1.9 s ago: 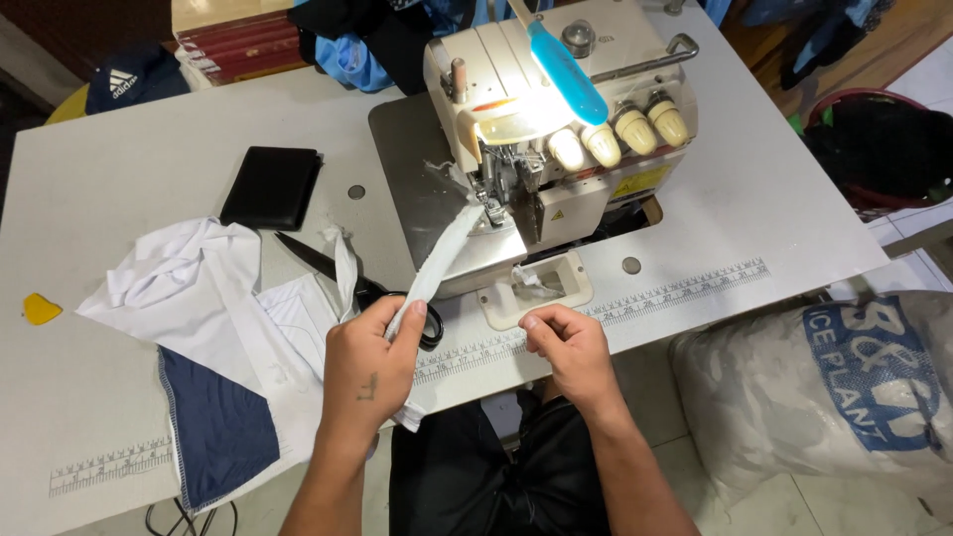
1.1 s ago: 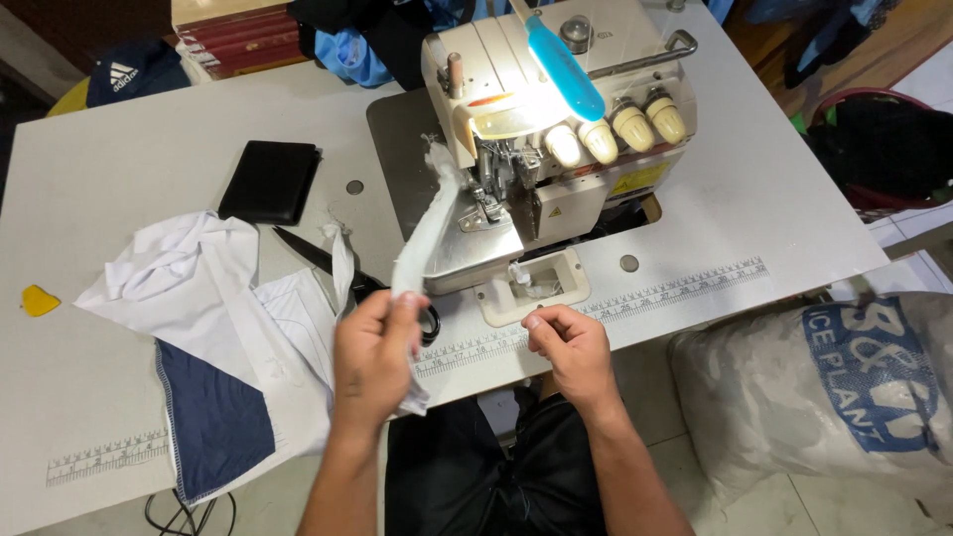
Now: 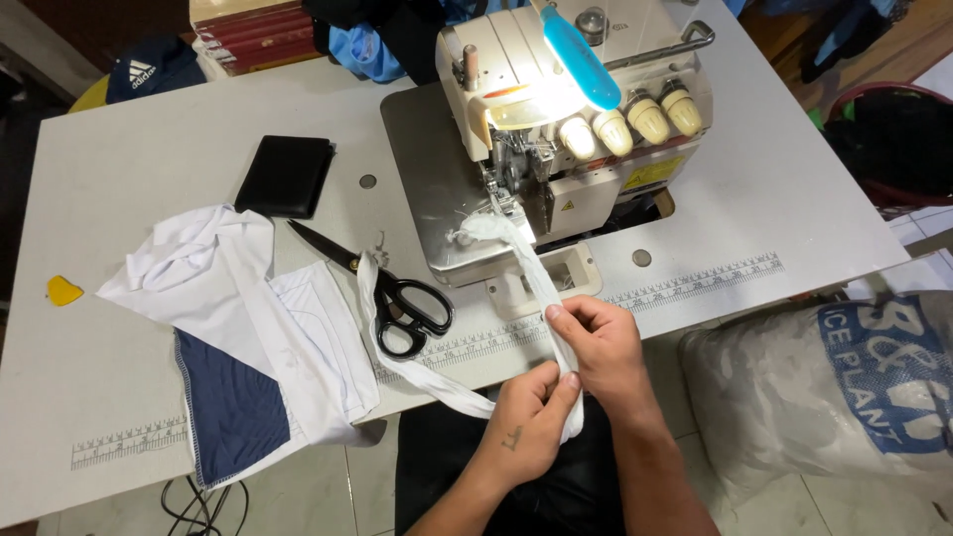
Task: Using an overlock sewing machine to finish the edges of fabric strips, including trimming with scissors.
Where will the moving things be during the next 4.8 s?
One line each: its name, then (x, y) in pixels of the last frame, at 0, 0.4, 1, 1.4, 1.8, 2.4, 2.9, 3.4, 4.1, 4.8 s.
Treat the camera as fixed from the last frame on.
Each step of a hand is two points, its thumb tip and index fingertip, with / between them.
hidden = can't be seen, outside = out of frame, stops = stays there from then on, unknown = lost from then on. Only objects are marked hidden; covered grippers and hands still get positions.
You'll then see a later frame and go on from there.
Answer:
long white fabric strip: (566, 365) (567, 366) (559, 363) (563, 352) (560, 352) (552, 365) (546, 365) (544, 333) (557, 308) (549, 294)
left hand: (573, 377)/(547, 409) (575, 376)/(543, 409) (565, 375)/(569, 388) (567, 365)/(574, 378) (566, 366)/(573, 377) (504, 235)/(495, 210) (492, 224)/(487, 197) (486, 208)/(480, 179) (464, 154)/(474, 131) (455, 125)/(468, 95)
right hand: (550, 309)/(544, 325) (557, 302)/(555, 326) (550, 281)/(552, 313) (554, 285)/(552, 309) (549, 288)/(545, 308) (548, 280)/(540, 241) (532, 315)/(521, 319) (546, 346)/(533, 351) (570, 325)/(557, 330) (565, 329)/(551, 341)

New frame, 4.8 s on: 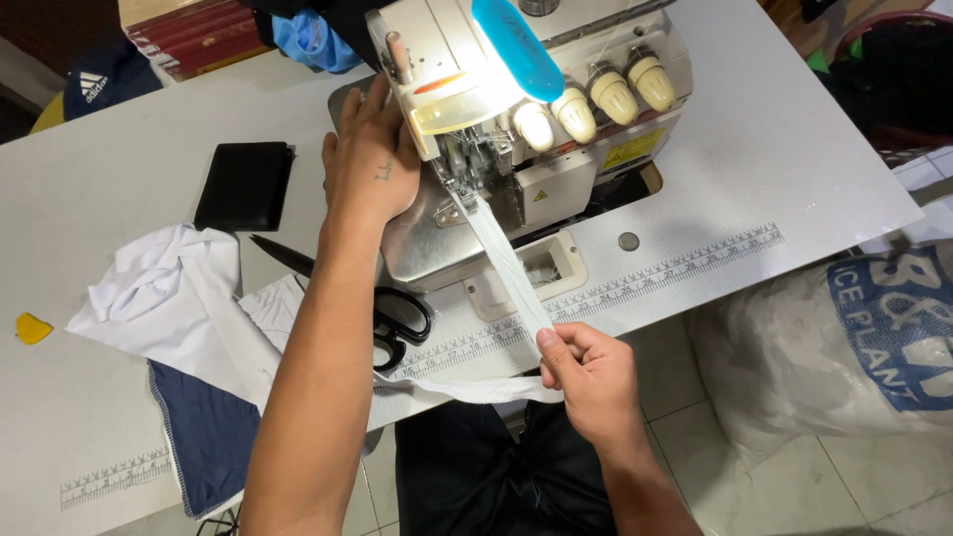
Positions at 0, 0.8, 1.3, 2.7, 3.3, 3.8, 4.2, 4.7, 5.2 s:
long white fabric strip: (524, 298) (530, 282) (490, 281) (501, 251) (500, 232) (488, 223) (483, 220) (453, 190) (415, 153)
left hand: (405, 123)/(418, 87) (402, 123)/(406, 78) (400, 125)/(404, 74) (397, 126)/(401, 77) (397, 127)/(401, 78) (396, 126)/(400, 80) (395, 124)/(396, 76) (385, 113)/(357, 64) (375, 109)/(349, 66)
right hand: (544, 333)/(531, 346) (560, 323)/(548, 344) (504, 361)/(501, 395) (566, 340)/(554, 356) (548, 345)/(535, 367) (524, 352)/(509, 378) (520, 347)/(508, 376) (522, 304)/(509, 337) (500, 247)/(488, 286)

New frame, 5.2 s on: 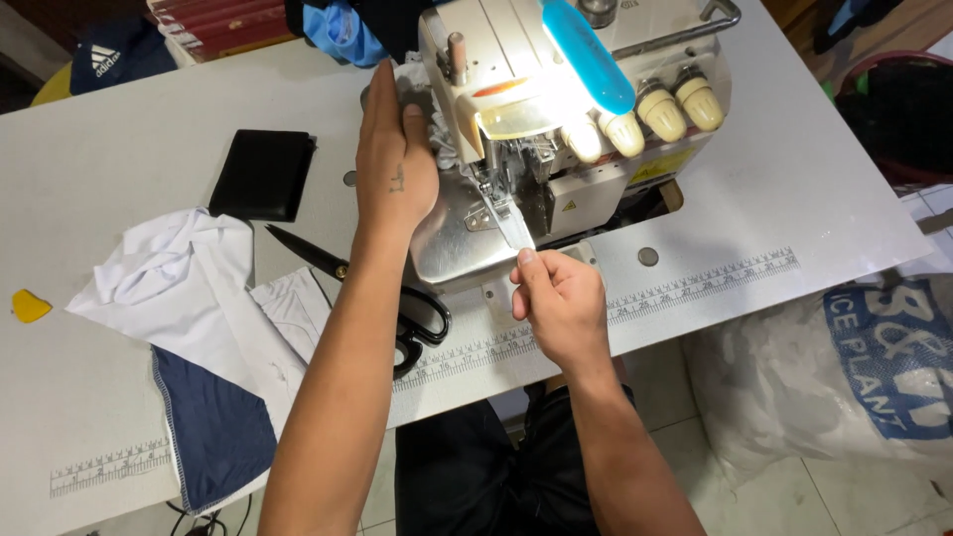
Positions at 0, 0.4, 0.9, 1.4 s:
long white fabric strip: (445, 149) (439, 113) (230, 158) (135, 316)
left hand: (407, 102)/(383, 57) (437, 109)/(425, 91) (236, 171)/(238, 166) (76, 318)/(84, 310)
right hand: (525, 249)/(510, 288) (529, 261)/(510, 278) (545, 271)/(531, 271) (548, 279)/(537, 282)

